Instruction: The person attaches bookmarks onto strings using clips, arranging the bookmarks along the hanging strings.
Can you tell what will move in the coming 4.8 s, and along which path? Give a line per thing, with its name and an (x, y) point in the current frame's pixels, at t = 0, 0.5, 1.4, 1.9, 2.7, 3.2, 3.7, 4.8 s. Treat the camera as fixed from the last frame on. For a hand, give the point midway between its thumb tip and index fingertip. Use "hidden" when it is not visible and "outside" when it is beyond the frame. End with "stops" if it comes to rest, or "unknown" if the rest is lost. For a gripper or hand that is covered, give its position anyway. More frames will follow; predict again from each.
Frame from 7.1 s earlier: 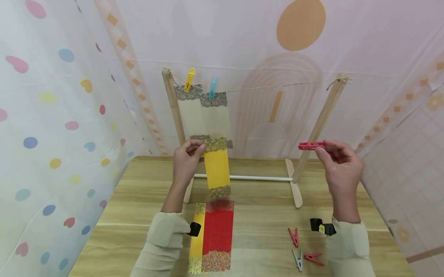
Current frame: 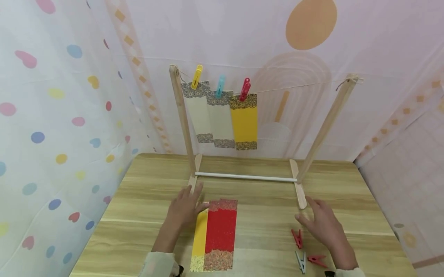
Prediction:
yellow bookmark with patterned ends: (200, 236) (200, 236) (200, 238) (197, 234) (187, 220) (187, 208) (208, 190) (231, 159)
red plastic clothespin: (298, 239) (298, 239) (304, 234) (305, 234) (308, 227) (314, 216) (316, 197) (323, 148)
left hand: (195, 193) (196, 204) (192, 212) (184, 203) (172, 189) (171, 177) (191, 162) (210, 135)
right hand: (289, 204) (288, 222) (289, 229) (294, 226) (298, 220) (305, 212) (308, 194) (318, 144)

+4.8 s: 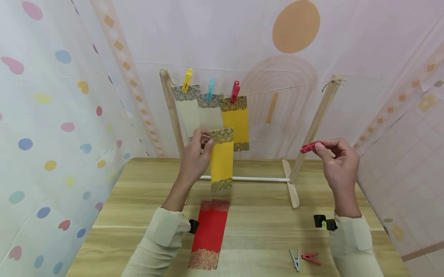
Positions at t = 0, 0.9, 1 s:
yellow bookmark with patterned ends: (222, 160) (235, 142) (236, 140)
red plastic clothespin: (310, 147) (298, 104) (296, 100)
left hand: (202, 137) (216, 120) (217, 119)
right hand: (307, 143) (295, 100) (294, 97)

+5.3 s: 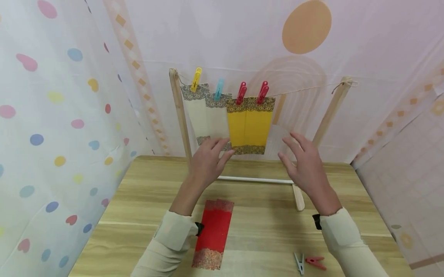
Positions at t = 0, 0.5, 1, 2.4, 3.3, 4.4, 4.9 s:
red bookmark with patterned ends: (212, 235) (212, 235) (212, 235) (210, 243) (208, 237) (200, 202) (214, 189)
red plastic clothespin: (315, 262) (315, 262) (315, 262) (320, 268) (321, 255) (328, 220) (331, 197)
left hand: (221, 146) (206, 168) (203, 189) (195, 214) (188, 205) (179, 175) (194, 163)
right hand: (272, 146) (284, 176) (290, 212) (308, 270) (311, 253) (321, 219) (327, 199)

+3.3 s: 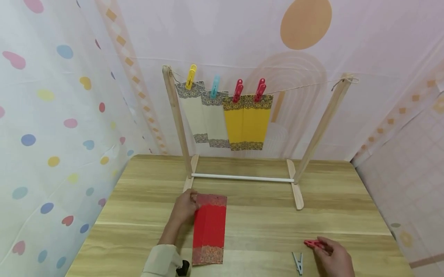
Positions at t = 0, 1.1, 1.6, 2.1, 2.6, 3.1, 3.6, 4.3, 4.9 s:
red bookmark with patterned ends: (207, 229) (198, 200) (211, 189) (226, 180) (241, 170) (251, 161) (264, 150) (277, 136) (281, 129)
red plastic clothespin: (314, 244) (321, 214) (326, 194) (327, 175) (332, 152) (339, 123) (326, 99) (302, 83) (293, 83)
left hand: (187, 198) (178, 171) (192, 161) (208, 153) (223, 146) (230, 138) (243, 129) (255, 115) (258, 108)
right hand: (305, 241) (315, 211) (321, 193) (325, 174) (330, 151) (340, 121) (325, 95) (298, 76) (288, 75)

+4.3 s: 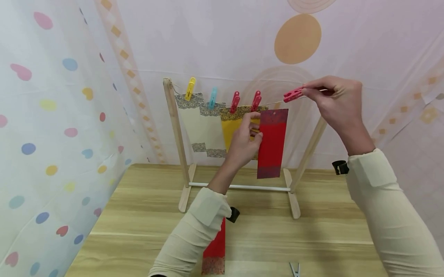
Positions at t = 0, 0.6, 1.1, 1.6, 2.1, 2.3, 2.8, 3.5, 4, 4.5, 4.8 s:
red bookmark with patterned ends: (272, 144) (276, 137) (275, 136) (276, 137) (276, 135) (277, 133) (281, 131) stops
red plastic clothespin: (294, 95) (286, 95) (284, 97) stops
left hand: (251, 124) (254, 118) (254, 117) (255, 116) (256, 115) (256, 118) (247, 126) (221, 155) (204, 166) (200, 190) (200, 199)
right hand: (291, 89) (281, 87) (279, 91) (278, 93) (277, 92) (277, 92) (280, 89) (295, 115) (296, 152) (290, 198) (286, 217)

